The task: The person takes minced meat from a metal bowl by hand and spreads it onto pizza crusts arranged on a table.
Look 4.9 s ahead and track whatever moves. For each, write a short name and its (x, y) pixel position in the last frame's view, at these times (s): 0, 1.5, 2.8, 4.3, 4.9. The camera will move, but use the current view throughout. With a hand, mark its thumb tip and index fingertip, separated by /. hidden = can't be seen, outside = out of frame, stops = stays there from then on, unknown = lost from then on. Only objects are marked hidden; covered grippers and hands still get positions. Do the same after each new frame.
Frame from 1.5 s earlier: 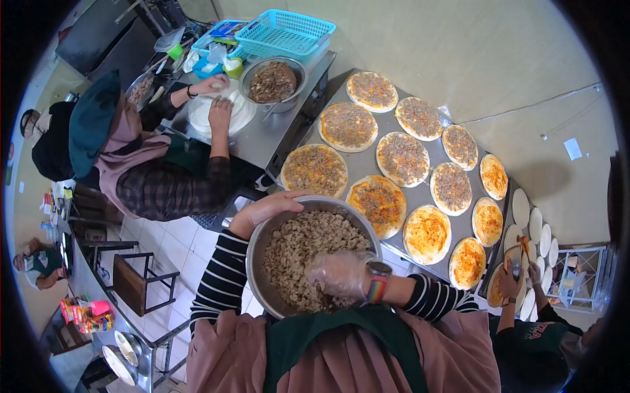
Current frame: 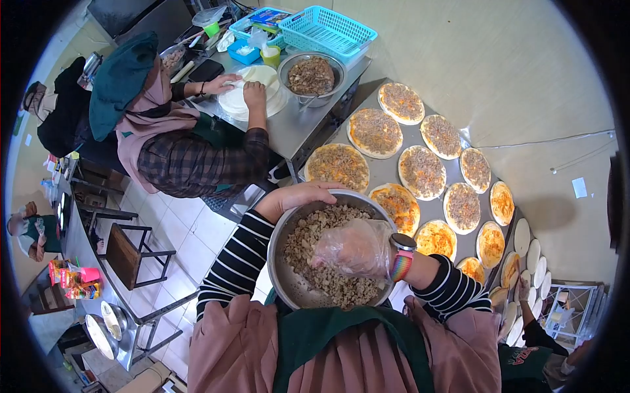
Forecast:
left hand: (336, 202)/(351, 196) (318, 201)/(329, 195) (316, 203)/(327, 197) (308, 208)/(319, 201) (312, 206)/(323, 200)
right hand: (329, 264)/(316, 259) (408, 193)/(407, 186) (411, 220)/(408, 219) (399, 196)/(398, 196) (401, 216)/(397, 216)

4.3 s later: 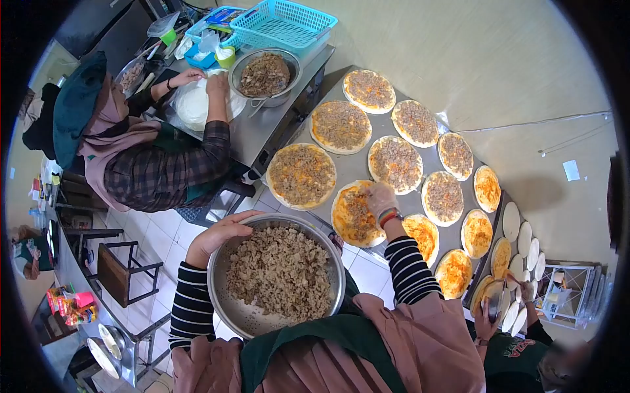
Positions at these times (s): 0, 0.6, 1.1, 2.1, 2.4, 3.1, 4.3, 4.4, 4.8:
metal bowl of minced meat: (276, 278) (278, 277) (280, 276) (284, 267) (286, 269) (288, 281) stops
left hand: (253, 229)/(270, 218) (256, 228)/(273, 216) (252, 231)/(267, 219) (252, 222)/(268, 212) (262, 219)/(279, 208) (276, 233)/(297, 219) (275, 231)/(292, 218) unknown
right hand: (369, 195)/(369, 194) (372, 217)/(369, 216) (374, 169)/(376, 171) (371, 172)/(371, 172) (358, 207)/(356, 202) (292, 300)/(273, 289) (293, 280)/(287, 270) (306, 278)/(296, 267) (394, 204)/(387, 203)

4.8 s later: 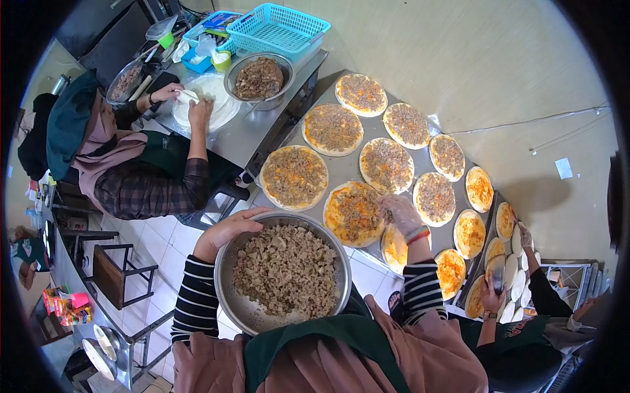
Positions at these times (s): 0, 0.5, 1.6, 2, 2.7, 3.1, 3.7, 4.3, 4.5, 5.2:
metal bowl of minced meat: (282, 274) (278, 275) (253, 283) (249, 284) (255, 284) (258, 282) (271, 281) (266, 282) stops
left hand: (263, 226)/(280, 215) (260, 225)/(275, 215) (229, 239)/(245, 229) (220, 242)/(237, 231) (229, 241)/(246, 230) (234, 238)/(251, 227) (253, 234)/(271, 222) (248, 237)/(264, 225) stops
right hand: (384, 204)/(378, 203) (379, 220)/(378, 215) (358, 184)/(360, 183) (335, 196)/(338, 194) (333, 224)/(336, 221) (347, 226)/(344, 219) (289, 303)/(282, 299) (338, 242)/(337, 239) (342, 224)/(339, 219) (353, 239)/(355, 238)

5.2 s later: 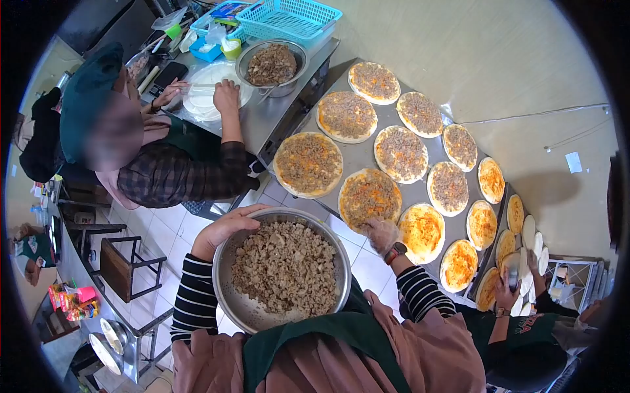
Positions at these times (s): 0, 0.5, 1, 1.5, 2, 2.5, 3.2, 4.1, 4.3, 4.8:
metal bowl of minced meat: (282, 272) (287, 271) (295, 270) (290, 272) (288, 271) (292, 270) (291, 270) (290, 268) (292, 266) (282, 263)
left hand: (260, 224)/(276, 212) (267, 222)/(283, 211) (279, 219)/(294, 209) (271, 222)/(286, 211) (267, 222)/(282, 211) (272, 220)/(288, 210) (270, 221)/(286, 211) (266, 219)/(279, 209) (267, 219)/(281, 212) (247, 224)/(259, 214)
right hand: (368, 228)/(370, 227) (369, 234)/(367, 225) (314, 287)/(307, 279) (381, 192)/(379, 189) (384, 212)/(381, 209) (379, 229)/(381, 227) (399, 193)/(397, 191) (397, 184)/(397, 184) (383, 156)/(381, 154) (351, 149)/(347, 149)

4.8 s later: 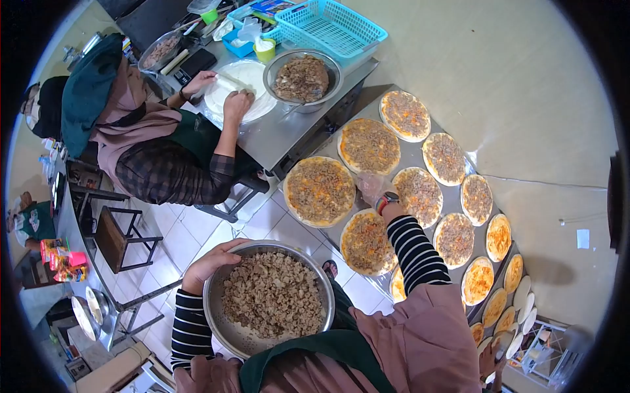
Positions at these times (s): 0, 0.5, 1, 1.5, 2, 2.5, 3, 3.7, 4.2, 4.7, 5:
metal bowl of minced meat: (269, 300) (272, 296) (273, 296) (275, 300) (278, 304) (280, 306) (285, 310) (292, 310) (305, 309) (300, 310) (299, 311)
left hand: (241, 257)/(255, 245) (246, 252)/(260, 239) (244, 254)/(259, 237) (245, 257)/(260, 243) (248, 263)/(264, 248) (250, 263)/(266, 248) (257, 268)/(271, 251) (262, 269)/(275, 251) (278, 266)/(291, 248) (272, 267)/(287, 249) (272, 268)/(286, 250)
right hand: (364, 186)/(360, 184) (366, 198)/(363, 197) (388, 195)/(387, 192) (386, 194)/(387, 195) (378, 196)/(381, 196) (387, 215)/(387, 214) (443, 224)/(444, 225) (442, 224)/(443, 223) (417, 240)/(415, 239) (415, 240)/(414, 237) (418, 239)/(420, 236)

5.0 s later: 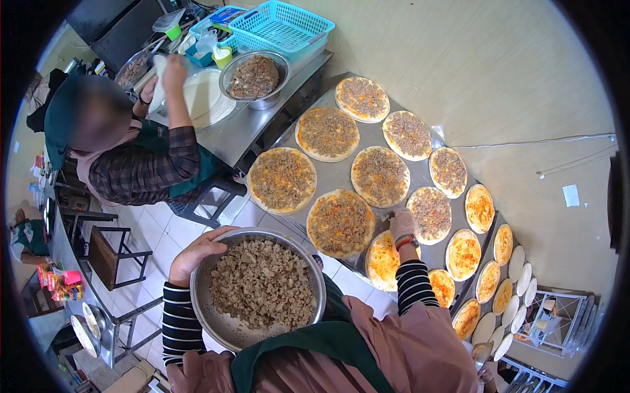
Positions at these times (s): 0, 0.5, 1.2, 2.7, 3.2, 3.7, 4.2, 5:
metal bowl of minced meat: (258, 290) (254, 294) (239, 299) (222, 293) (227, 289) (236, 291) (247, 289) (394, 315)
left hand: (226, 248)/(242, 232) (221, 250)/(236, 233) (208, 257)/(228, 242) (193, 251)/(212, 237) (200, 246)/(220, 232) (212, 246)/(232, 231) (228, 241)/(248, 228) (407, 273)/(414, 261)
right hand: (390, 218)/(392, 214) (383, 215)/(385, 214) (340, 199)/(341, 199) (339, 192)/(338, 192) (332, 208)/(334, 207) (356, 217)/(356, 214) (373, 233)/(372, 229) (379, 338)/(367, 329)

